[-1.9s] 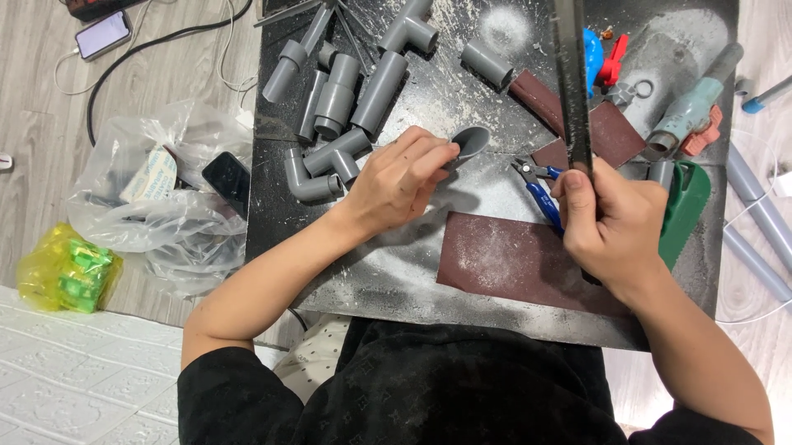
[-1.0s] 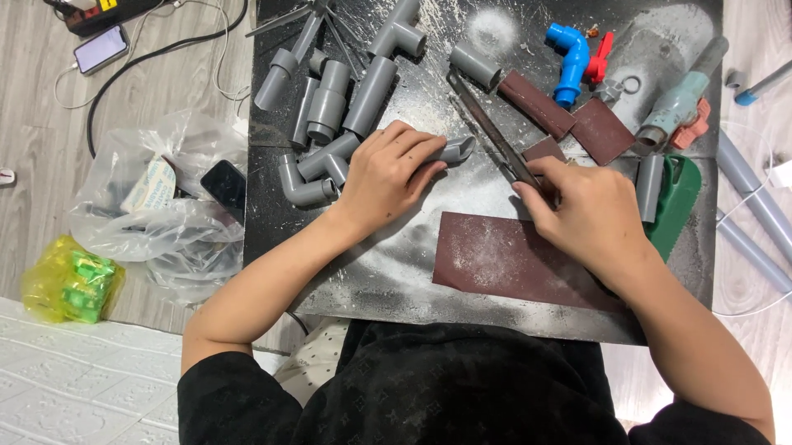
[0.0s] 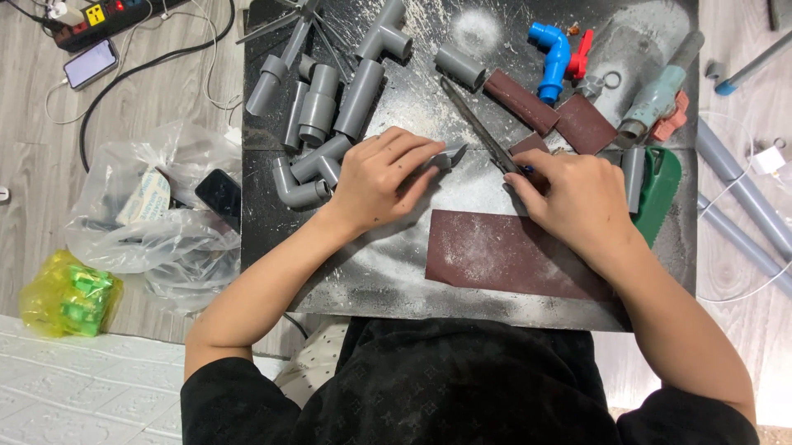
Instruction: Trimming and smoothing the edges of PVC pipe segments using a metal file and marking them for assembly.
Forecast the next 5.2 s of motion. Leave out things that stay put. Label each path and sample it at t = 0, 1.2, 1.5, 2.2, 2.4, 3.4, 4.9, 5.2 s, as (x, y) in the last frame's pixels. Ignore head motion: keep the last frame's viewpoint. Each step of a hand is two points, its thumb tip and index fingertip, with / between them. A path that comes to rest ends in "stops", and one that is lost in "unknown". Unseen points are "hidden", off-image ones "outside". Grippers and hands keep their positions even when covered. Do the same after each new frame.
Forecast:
gray PVC pipe segment with angled tip: (423, 162) (431, 168) (431, 166) (436, 161) (433, 167) (416, 177) (422, 176) (415, 174)
long metal file with black handle: (485, 136) (499, 119) (497, 126) (516, 96) (486, 113) (473, 147) (459, 195) (447, 185)
left hand: (436, 165)/(442, 152) (417, 134)/(433, 131) (450, 179)/(443, 141) (429, 168)/(445, 141) (431, 175)/(456, 154) (410, 161)/(424, 162) (401, 177)/(419, 185) (395, 169)/(407, 179)
right hand: (520, 175)/(519, 162) (524, 173)/(526, 159) (527, 177)/(521, 140) (552, 151)/(544, 136) (540, 161)/(534, 154) (511, 209)/(501, 188) (571, 282)/(496, 219) (535, 269)/(478, 206)

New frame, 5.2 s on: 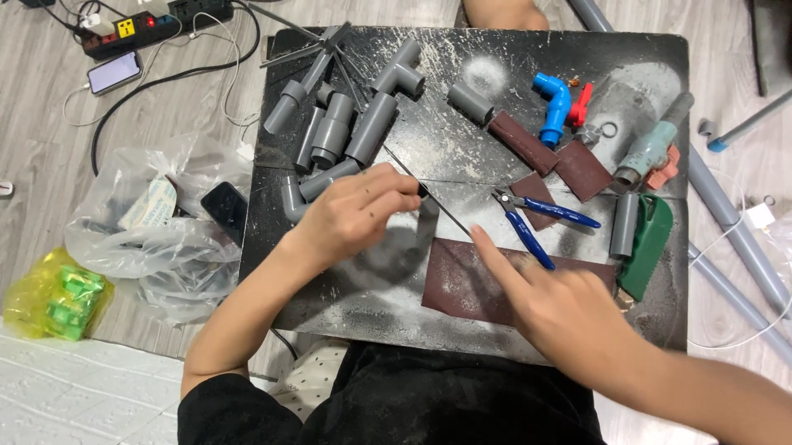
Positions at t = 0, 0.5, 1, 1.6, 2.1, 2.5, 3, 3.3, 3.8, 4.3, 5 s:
gray PVC pipe segment with angled tip: (418, 198) (439, 216) (426, 196) (444, 208) (441, 208) (439, 206) (435, 198) (433, 202) (411, 178) (402, 164) (422, 178)
long metal file with black handle: (448, 211) (419, 175) (471, 218) (464, 210) (448, 199) (446, 201) (432, 179) (435, 188) (435, 193) (433, 193) (421, 186)
left hand: (400, 192)/(410, 202) (438, 218)/(430, 223) (420, 196)/(419, 204) (450, 215)/(441, 219) (441, 211)/(429, 220) (439, 209)/(430, 217) (430, 204)/(438, 206) (430, 210)/(429, 210) (411, 193)/(409, 197) (403, 196)/(405, 198) (419, 212)/(418, 210)
right hand: (529, 300)/(477, 234) (533, 286)/(473, 227) (545, 301)/(531, 262) (529, 287)/(532, 267) (504, 268)/(514, 260) (498, 263)/(508, 252) (492, 244)/(492, 234) (492, 249)/(491, 244) (498, 262)/(499, 259) (497, 258)/(501, 258) (505, 256)/(503, 254)

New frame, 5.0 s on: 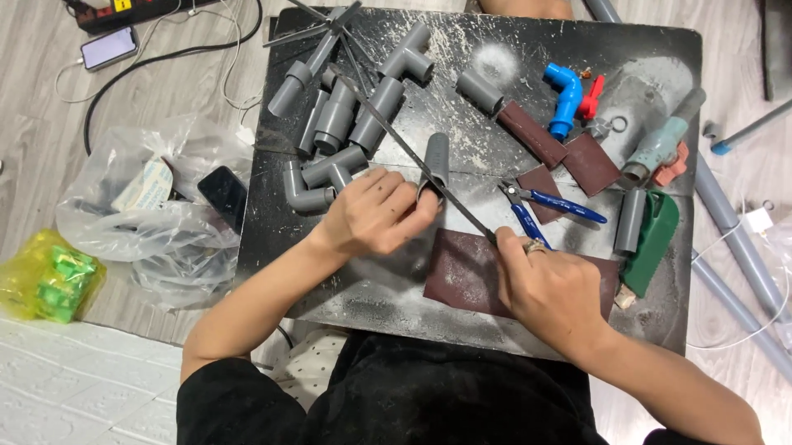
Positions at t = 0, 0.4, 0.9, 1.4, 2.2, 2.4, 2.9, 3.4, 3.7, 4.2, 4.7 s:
gray PVC pipe segment with angled tip: (434, 166) (441, 170) (431, 159) (407, 138) (404, 130) (424, 145) (435, 159) (444, 163) (440, 155) (435, 155) (443, 162)
left hand: (431, 201)/(429, 200) (429, 212)/(432, 209) (399, 174)/(411, 172) (395, 180)/(408, 172) (386, 170)/(397, 165) (403, 178)/(414, 177) (386, 162)/(392, 155) (431, 202)/(435, 201) (388, 157)/(399, 151) (416, 190)/(421, 192) (428, 199)/(435, 200)

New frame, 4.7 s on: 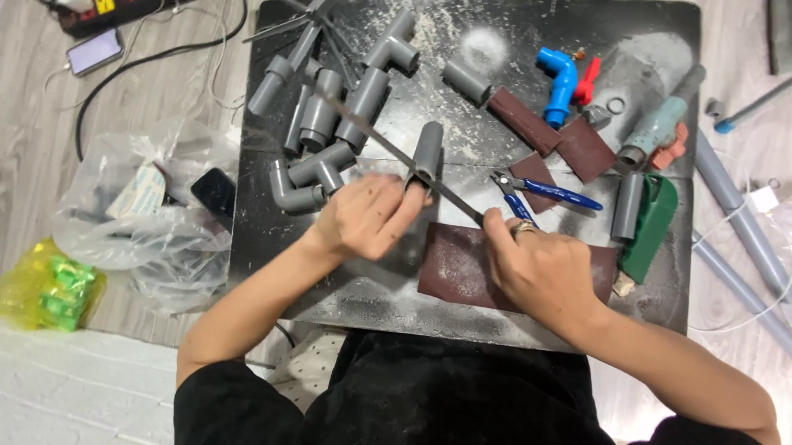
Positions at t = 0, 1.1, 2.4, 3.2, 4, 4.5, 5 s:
gray PVC pipe segment with angled tip: (426, 155) (468, 172) (475, 176) (477, 174) (474, 173) (470, 172) (465, 171)
long metal file with black handle: (415, 167) (612, 101) (622, 89) (622, 87) (610, 91) (606, 93) (603, 93)
left hand: (412, 194)/(420, 194) (399, 197)/(414, 187) (395, 188)/(404, 182) (398, 190)/(406, 184) (401, 188)/(406, 183) (399, 186)/(404, 181) (397, 183)/(395, 161)
right hand: (503, 234)/(499, 224) (532, 192)/(555, 199) (536, 187)/(569, 196) (536, 182)/(569, 192) (533, 182)/(566, 191) stops

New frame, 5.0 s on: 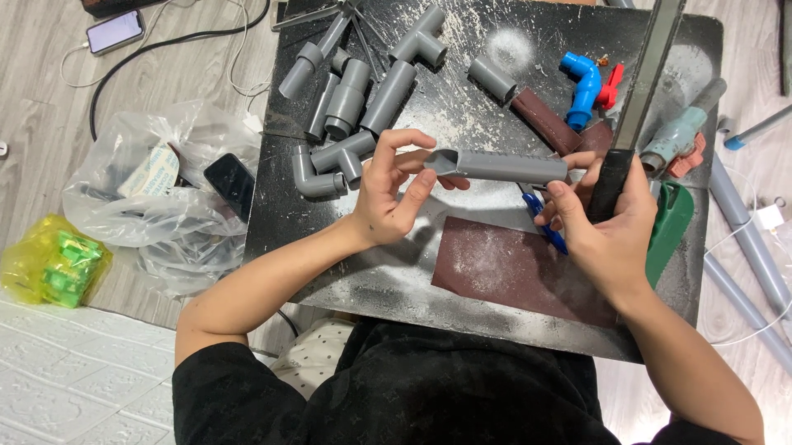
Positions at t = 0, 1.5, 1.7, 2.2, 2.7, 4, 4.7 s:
gray PVC pipe segment with angled tip: (497, 166) (505, 170) (505, 169) (504, 176) (508, 176) (478, 146) (477, 145)
long metal file with black handle: (639, 96) (635, 95) (638, 93) (636, 94) (636, 92) (461, 152) (459, 152)
left hand: (433, 172)/(432, 151) (447, 175)/(462, 163) (448, 174)/(463, 161) (449, 173)/(463, 164) (454, 174)/(466, 165) (457, 169)/(442, 150) (456, 166)/(442, 151)
right hand: (556, 181)/(590, 190) (555, 172)/(580, 177) (554, 173)/(579, 175) (557, 173)/(589, 176) (564, 165)/(594, 172) (510, 234)/(507, 213) (508, 241)/(484, 188)

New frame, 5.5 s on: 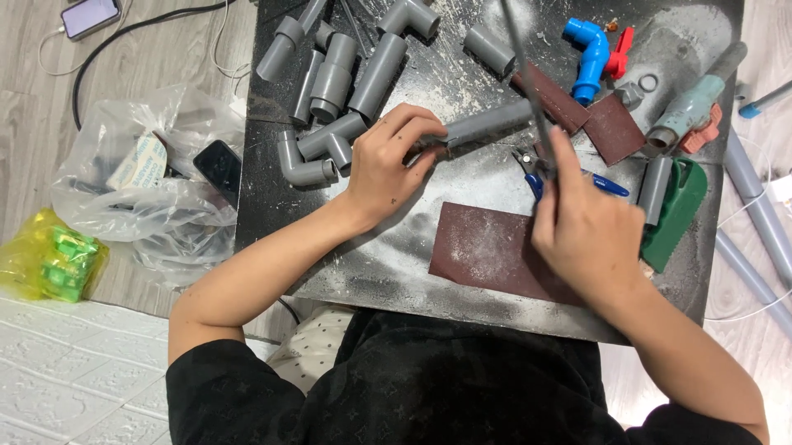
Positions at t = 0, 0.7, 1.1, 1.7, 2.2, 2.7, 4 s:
gray PVC pipe segment with angled tip: (478, 127) (433, 140) (443, 150) (446, 155) stops
long metal file with black handle: (532, 93) (531, 89) (528, 97) (487, 129) (466, 134) (466, 132) (472, 137)
left hand: (445, 141)/(446, 134) (421, 110)/(417, 67) (462, 164)/(462, 123) (459, 165)/(452, 142) (460, 160)/(454, 142) (458, 160)/(450, 141) (464, 158)/(458, 141)
right hand: (551, 191)/(555, 129) (558, 179)/(561, 125) (559, 180)/(559, 127) (525, 206)/(517, 153) (508, 231)/(489, 170) (505, 232)/(487, 170) (486, 249)/(484, 182)

